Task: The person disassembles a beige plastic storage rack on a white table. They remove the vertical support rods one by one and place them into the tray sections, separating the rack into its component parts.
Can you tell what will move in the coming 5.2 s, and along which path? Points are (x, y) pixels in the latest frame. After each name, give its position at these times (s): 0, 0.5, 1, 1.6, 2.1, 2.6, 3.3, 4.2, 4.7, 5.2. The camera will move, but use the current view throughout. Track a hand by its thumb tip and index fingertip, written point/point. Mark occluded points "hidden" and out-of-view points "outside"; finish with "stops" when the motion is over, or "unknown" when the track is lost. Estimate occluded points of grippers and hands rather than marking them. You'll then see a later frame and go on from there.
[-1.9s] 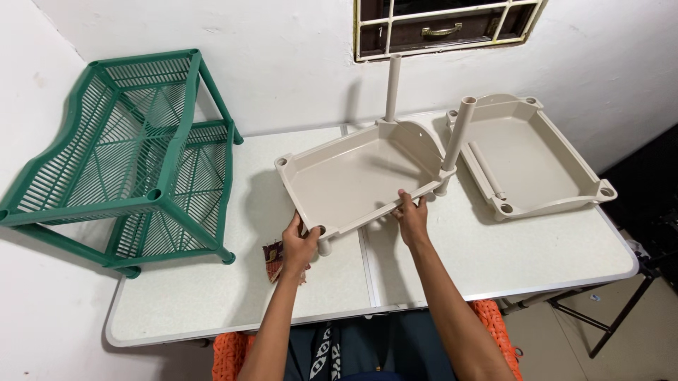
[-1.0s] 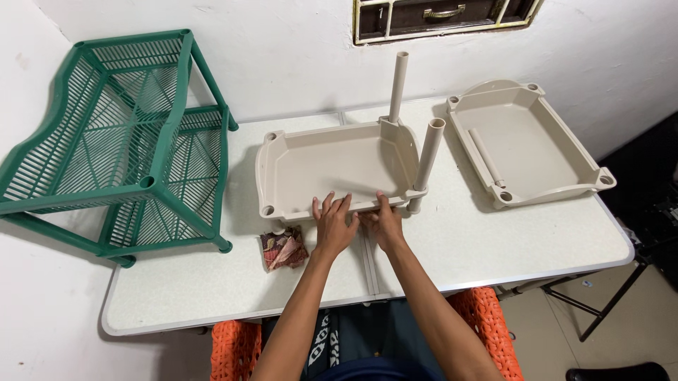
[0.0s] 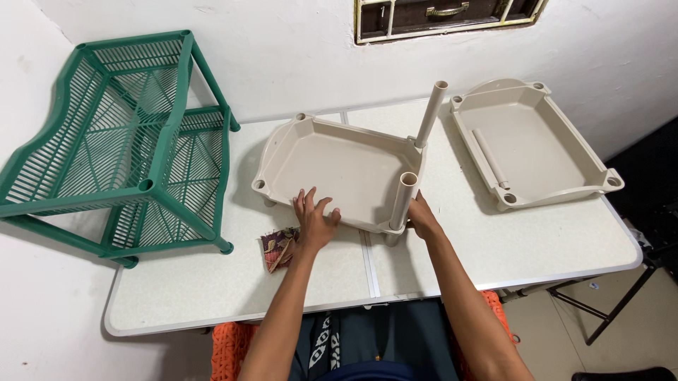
beige plastic tray: (341, 175) (356, 162) (359, 159) (372, 150) (353, 152) (343, 155) (344, 155) stops
beige support rod: (403, 201) (403, 201) (403, 201) (403, 201) (403, 201) (280, 198) (275, 196) (283, 200) stops
left hand: (337, 210)/(329, 202) (364, 218)/(360, 203) (371, 224)/(367, 203) (388, 229)/(359, 192) (347, 219)/(306, 188) (315, 214)/(308, 198) (308, 182)/(313, 195) (311, 211)/(311, 195) (315, 212)/(308, 199) (315, 213)/(307, 191)
right hand: (395, 194)/(407, 186) (409, 192)/(417, 186) (405, 191)/(417, 188) (405, 186)/(422, 195) (354, 217)/(357, 222) (348, 224)/(361, 214) stops

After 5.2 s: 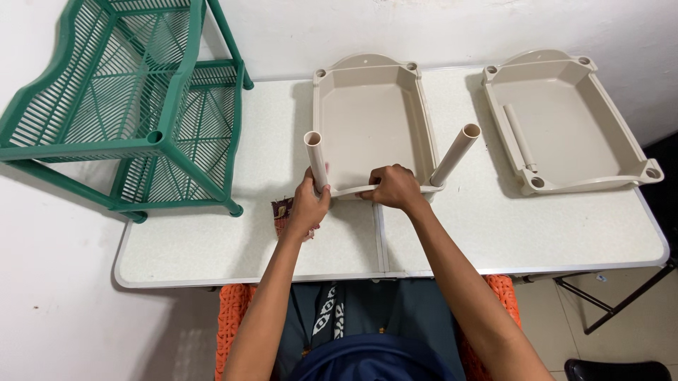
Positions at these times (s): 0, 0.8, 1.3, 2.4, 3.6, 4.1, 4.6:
left hand: (331, 185)/(325, 161) (336, 184)/(313, 173) (333, 187)/(315, 173) (331, 188)/(319, 164) (330, 190)/(311, 174) stops
right hand: (359, 199)/(375, 189) (352, 202)/(375, 188) (361, 176)/(375, 186) stops

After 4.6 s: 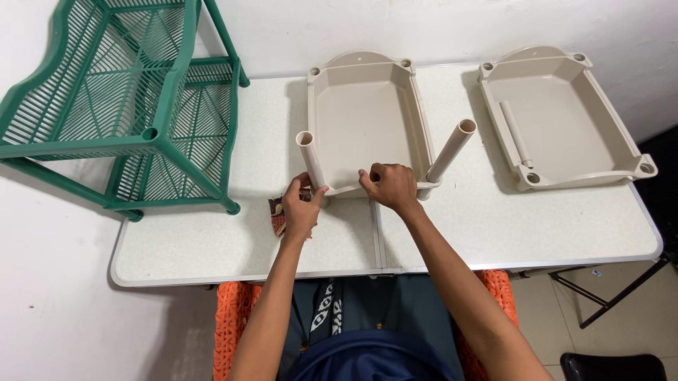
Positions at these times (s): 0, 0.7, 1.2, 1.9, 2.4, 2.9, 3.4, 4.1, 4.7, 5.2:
beige support rod: (311, 161) (313, 161) (315, 158) (316, 162) (322, 160) (331, 198) (326, 136) (401, 96) (573, 55) (567, 117)
left hand: (326, 189)/(313, 174) (331, 184)/(311, 176) (330, 184)/(312, 173) (330, 188)/(326, 170) (328, 188)/(320, 168) (334, 197)/(332, 179) (339, 174)/(338, 185) (408, 148)/(413, 138) (550, 130)/(537, 97) (532, 182)/(535, 161)
right hand: (362, 172)/(373, 180) (362, 172)/(374, 182) (367, 171)/(375, 185) (368, 173)/(367, 152) (368, 172)/(368, 147) (369, 172)/(371, 154) (369, 171)/(373, 167) (418, 155)/(411, 137) (543, 127)/(552, 105) (563, 162)/(566, 161)

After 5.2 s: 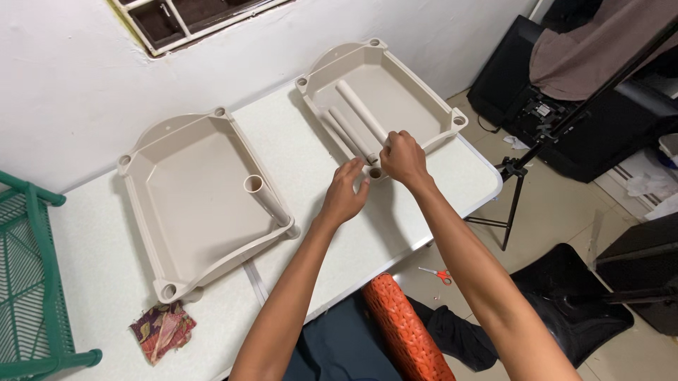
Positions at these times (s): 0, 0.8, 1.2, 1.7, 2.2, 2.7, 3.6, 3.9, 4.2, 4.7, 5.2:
beige support rod: (363, 114) (356, 123) (359, 125) (356, 123) (353, 133) stops
beige support rod: (268, 200) (268, 200) (268, 200) (268, 200) (268, 200) (247, 207) (251, 196) stops
left hand: (367, 181)/(363, 160) (357, 173)/(359, 162) (347, 180)/(351, 151) (352, 186)/(349, 160) (309, 228)/(309, 213) (215, 237)/(212, 237) (228, 236)/(231, 249) stops
right hand: (386, 149)/(389, 146) (363, 160)/(373, 147) (367, 158)/(376, 150) (368, 149)/(367, 137) (298, 169)/(284, 183) (234, 201)/(250, 223) (242, 201)/(259, 211) (247, 197)/(258, 212) (248, 217)/(266, 215) (243, 211)/(265, 216) (245, 200)/(262, 212)

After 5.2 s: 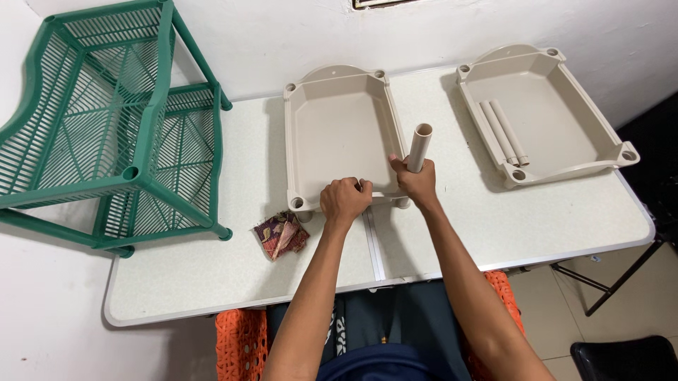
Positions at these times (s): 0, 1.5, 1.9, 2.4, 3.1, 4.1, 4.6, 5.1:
right hand: (392, 156)/(404, 173) (403, 184)/(416, 161) (408, 183)/(414, 165) (402, 180)/(411, 166) (402, 177)/(411, 165) (397, 168)/(407, 157) (396, 165)/(399, 157) (404, 180)/(412, 170)

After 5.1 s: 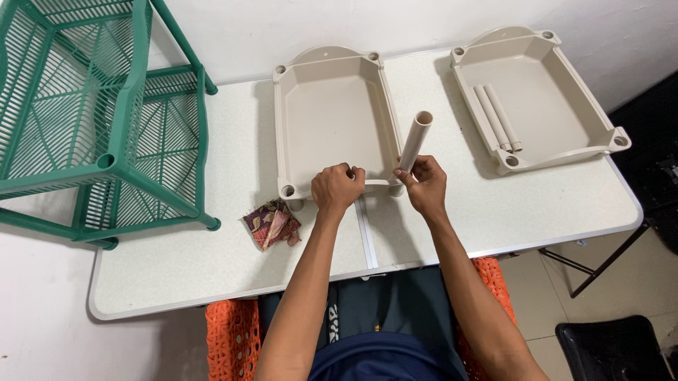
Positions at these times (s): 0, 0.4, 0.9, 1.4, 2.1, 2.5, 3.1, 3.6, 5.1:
beige plastic tray: (334, 122) (334, 122) (335, 123) (334, 123) (335, 124) (334, 122) (335, 122) (333, 124) (344, 132)
beige support rod: (413, 143) (410, 143) (413, 140) (413, 144) (413, 144) (412, 141) (422, 134) (417, 131) (493, 115)
left hand: (355, 169)/(351, 179) (355, 169)/(351, 179) (354, 169)/(351, 179) (354, 169)/(349, 155) (353, 169)/(348, 160) (352, 168)/(349, 161) (353, 170)/(349, 164) (353, 169)/(350, 168) (498, 143)/(497, 132)
right hand: (398, 169)/(406, 159) (392, 173)/(409, 156) (403, 172)/(403, 155) (398, 171)/(405, 160) (397, 167)/(410, 160) (401, 168)/(404, 153) (408, 163)/(412, 145) (412, 146)/(412, 139) (512, 157)/(515, 143)

